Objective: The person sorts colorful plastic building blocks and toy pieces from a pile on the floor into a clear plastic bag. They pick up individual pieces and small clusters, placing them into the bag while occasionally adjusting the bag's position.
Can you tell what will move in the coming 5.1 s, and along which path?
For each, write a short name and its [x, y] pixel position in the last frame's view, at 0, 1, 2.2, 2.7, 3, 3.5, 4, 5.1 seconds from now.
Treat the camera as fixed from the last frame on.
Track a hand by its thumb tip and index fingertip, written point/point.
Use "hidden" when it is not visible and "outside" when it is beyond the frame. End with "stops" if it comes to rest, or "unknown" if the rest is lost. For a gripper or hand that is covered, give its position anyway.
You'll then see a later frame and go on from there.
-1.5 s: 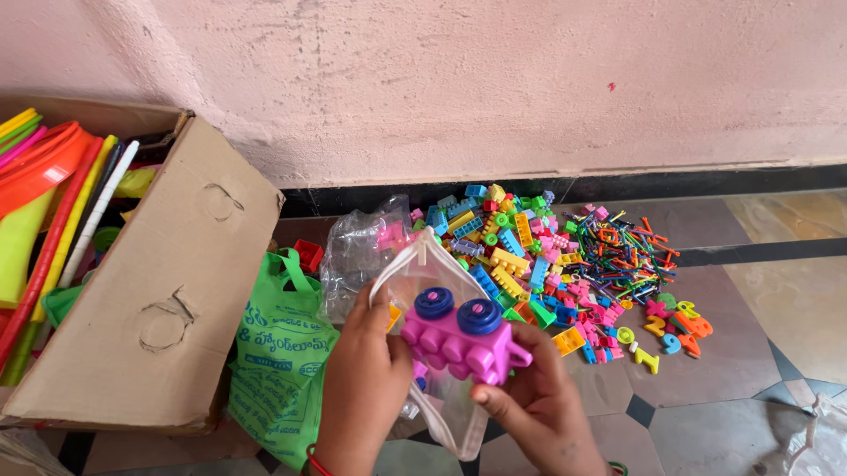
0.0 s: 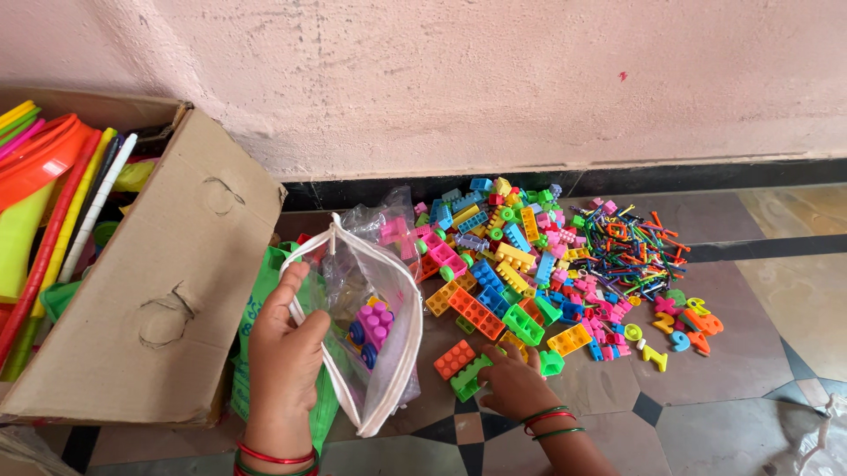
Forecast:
clear plastic zipper bag: [364, 324] [385, 325] [408, 324] [424, 326] [400, 324] [366, 322] [344, 321] [292, 313]
purple block with blue wheels: [375, 325] [392, 336] [397, 337] [401, 337] [394, 340] [379, 329] [363, 321] [308, 310]
long green block: [474, 374] [536, 285] [520, 291] [492, 284] [505, 387] stops
left hand: [325, 316]/[304, 264] [376, 313]/[333, 262] [402, 323]/[358, 261] [405, 337]/[366, 261] [381, 329]/[338, 264] [344, 323]/[307, 264] [315, 321]/[280, 266] [239, 319]/[215, 266]
right hand: [486, 407]/[483, 391] [570, 292]/[532, 280] [527, 320]/[532, 280] [493, 380]/[487, 317] [506, 342]/[503, 306] [488, 461]/[453, 363] [496, 350]/[521, 288] [370, 253]/[364, 235]

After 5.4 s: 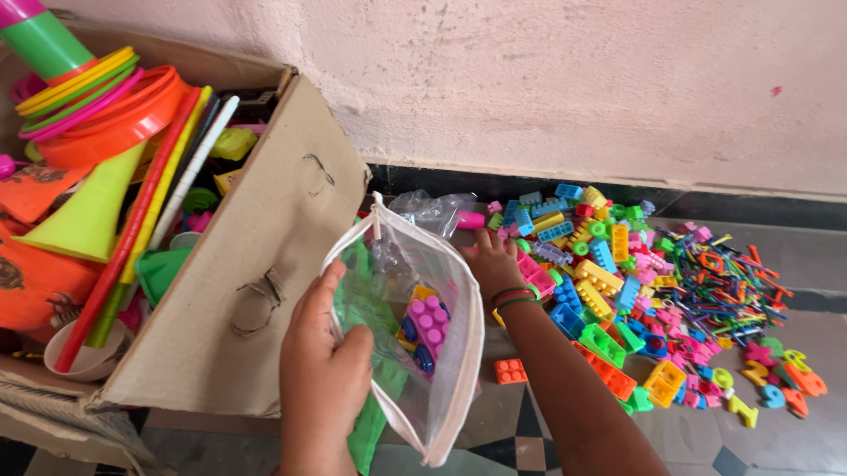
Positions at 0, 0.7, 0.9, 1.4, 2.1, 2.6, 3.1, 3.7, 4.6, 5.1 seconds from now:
clear plastic zipper bag: [408, 331] [459, 342] [467, 340] [476, 344] [520, 372] [517, 350] [510, 346] [502, 340] stops
purple block with blue wheels: [429, 328] [456, 359] [461, 357] [465, 360] [508, 365] [511, 355] [506, 347] [485, 342] stops
pink windmill on yellow block: hidden hidden [538, 328] [542, 326] [630, 340] [632, 379] [607, 372] [579, 349] [585, 360] [583, 360]
long orange block: hidden [536, 342] [562, 345] stops
left hand: [354, 325]/[335, 262] [403, 341]/[396, 274] [408, 342]/[403, 277] [421, 340]/[418, 274] [534, 348]/[515, 302] [627, 406]/[620, 325] [586, 398]/[612, 340] [564, 377]/[562, 346] [567, 374]/[559, 354] [560, 384]/[563, 350]
right hand: [464, 265]/[461, 250] [547, 342]/[537, 319] [568, 343]/[564, 336] [526, 343]/[539, 336] [679, 363]/[675, 351] [662, 379]/[656, 360] [606, 406]/[616, 364] [639, 389]/[664, 333] [719, 438]/[645, 337] [746, 415]/[662, 336]

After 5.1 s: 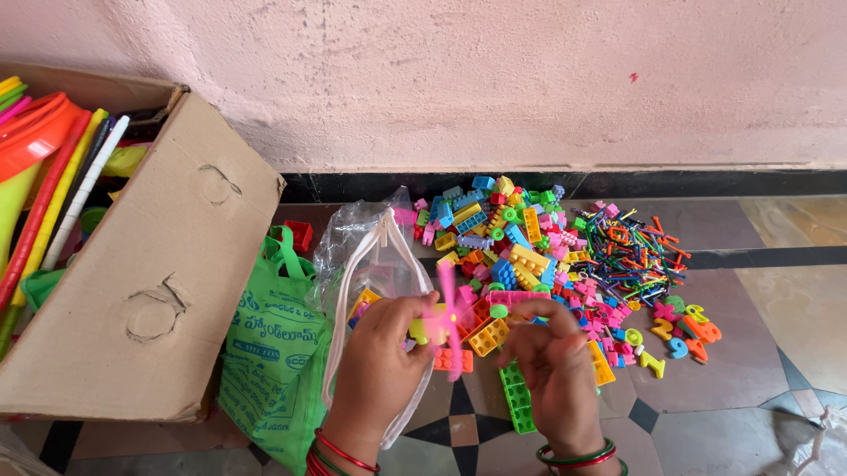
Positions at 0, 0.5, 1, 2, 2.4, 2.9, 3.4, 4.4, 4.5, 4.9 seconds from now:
clear plastic zipper bag: [377, 311] [374, 311] [376, 312] [382, 307] [379, 306] [381, 304] [377, 304] [382, 311] [385, 307] [392, 328]
purple block with blue wheels: [363, 317] [365, 317] [368, 317] [372, 323] [372, 320] [372, 319] [368, 319] [370, 319] [368, 319] [382, 338]
pink windmill on yellow block: [446, 320] [443, 322] [459, 344] [460, 366] [463, 369] [466, 371] [459, 365] [476, 358] [467, 353] [468, 295]
left hand: [433, 346]/[428, 313] [426, 340]/[428, 301] [435, 354]/[445, 324] [469, 365]/[446, 340] [471, 363]/[446, 342] [469, 361]/[447, 339] [465, 360]/[442, 337] [473, 367]/[469, 311] [467, 361]/[461, 309] [390, 334]/[367, 300]
right hand: [558, 343]/[517, 291] [589, 332]/[530, 299] [465, 355]/[482, 283] [463, 382]/[466, 364] [467, 378]/[476, 367] [465, 372]/[487, 376] [464, 376]/[479, 358] [508, 348]/[506, 330] [501, 345]/[504, 330] [494, 354]/[489, 322]

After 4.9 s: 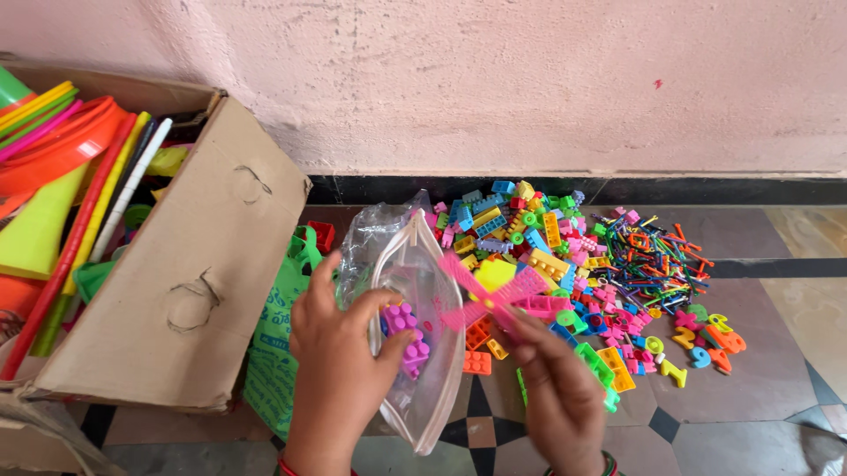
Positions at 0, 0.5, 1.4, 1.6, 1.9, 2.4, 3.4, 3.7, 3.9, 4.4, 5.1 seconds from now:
clear plastic zipper bag: [417, 328] [416, 324] [413, 315] [421, 314] [426, 318] [429, 317] [425, 320] [424, 299] [427, 299] [418, 297] [439, 331]
pink windmill on yellow block: [491, 297] [384, 316] [384, 316] [389, 316] [393, 313] [394, 313] [400, 315] [397, 315] [398, 314] [394, 313] hidden
short orange block: [476, 362] [476, 362] [484, 339] [506, 308] [554, 303] [429, 326] [431, 320] [426, 311] [425, 310] [420, 311] hidden
pink block with green wheels: [545, 308] [545, 308] [545, 308] hidden hidden hidden [522, 277] [535, 269] [536, 300] [536, 347] [435, 278]
left hand: [414, 334]/[392, 299] [377, 338]/[358, 273] [368, 335]/[362, 278] [378, 338]/[376, 276] [391, 334]/[380, 274] [396, 341]/[384, 271] [424, 321]/[387, 266] [498, 359]/[510, 312] [498, 351]/[497, 294] [519, 371]/[510, 285] [446, 312]/[399, 272]
right hand: [517, 356]/[512, 324] [518, 336]/[515, 319] [478, 357]/[490, 325] [511, 329]/[528, 295] [574, 327]/[601, 298] [497, 342]/[501, 313] [527, 317]/[528, 295] [554, 307]/[551, 276] [557, 320]/[554, 288] [568, 340]/[550, 324] [556, 346]/[557, 275]

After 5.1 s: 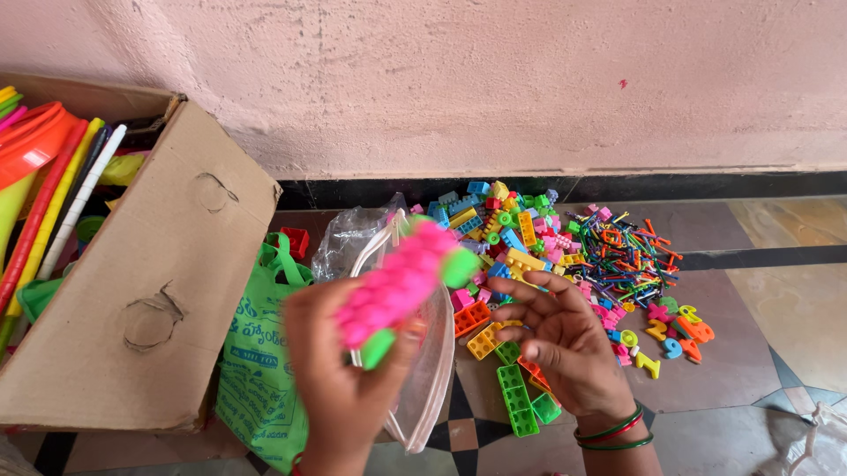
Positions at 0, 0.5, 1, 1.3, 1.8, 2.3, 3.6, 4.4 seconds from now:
clear plastic zipper bag: [408, 337] [414, 329] [383, 330] [391, 329] [394, 311] [391, 306] [388, 325] [394, 318]
short orange block: hidden hidden [391, 323] [385, 315] [384, 307] [383, 308] hidden hidden
pink block with green wheels: [400, 284] [420, 325] [377, 339] [403, 339] hidden hidden hidden hidden
long orange block: [470, 317] [470, 317] [470, 317] [469, 317] [481, 289] [508, 291] [392, 318] hidden
long yellow block: [487, 340] [487, 340] [487, 340] [487, 340] [487, 340] [487, 340] [481, 343] [515, 286]
left hand: [415, 318]/[365, 279] [419, 359]/[401, 284] [381, 357]/[360, 289] [385, 339]/[362, 288] [461, 351]/[464, 315] [479, 368]/[457, 289] [401, 334]/[382, 290] [454, 344]/[426, 280]
right hand: [528, 346]/[528, 274] [563, 287]/[560, 279] [486, 324]/[486, 309] [461, 371]/[456, 348] [480, 322]/[489, 307] [521, 306]/[535, 272] [489, 360]/[464, 341] [552, 312]/[563, 272]

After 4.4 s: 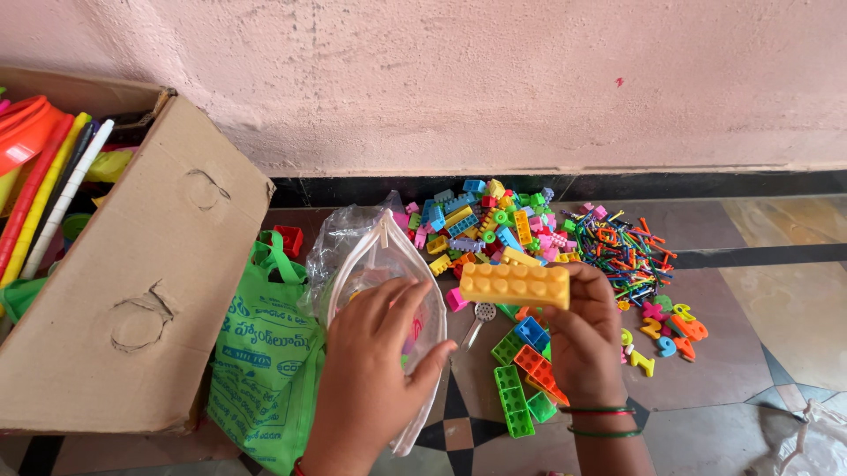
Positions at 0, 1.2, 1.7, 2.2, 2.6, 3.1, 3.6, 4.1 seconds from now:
clear plastic zipper bag: [389, 317] [353, 338] [374, 329] [372, 325] [375, 328] [381, 336] [385, 335] [379, 316]
long orange block: hidden [403, 308] [429, 316] [407, 318] [392, 320] [376, 321] [386, 323] hidden
long yellow block: [515, 286] [393, 335] [370, 301] [363, 310] [359, 314] [355, 318] stops
long blue block: [532, 333] [530, 322] [524, 296] [536, 286] [431, 301] [337, 309] [369, 308] [382, 296]
short green block: hidden hidden hidden [449, 404] [449, 404] [440, 419] [482, 323] [481, 322]
left hand: [451, 345]/[422, 279] [406, 338]/[369, 285] [431, 336]/[407, 298] [465, 347]/[433, 294] [435, 321]/[402, 280] [357, 323]/[311, 302] [370, 317]/[346, 271] [479, 377]/[455, 294]
right hand: [550, 312]/[561, 271] [520, 338]/[527, 315] [535, 305]/[538, 274] [591, 295]/[570, 259] [480, 333]/[480, 296] [434, 421]/[435, 387] [483, 328]/[487, 303] [506, 341]/[522, 305]

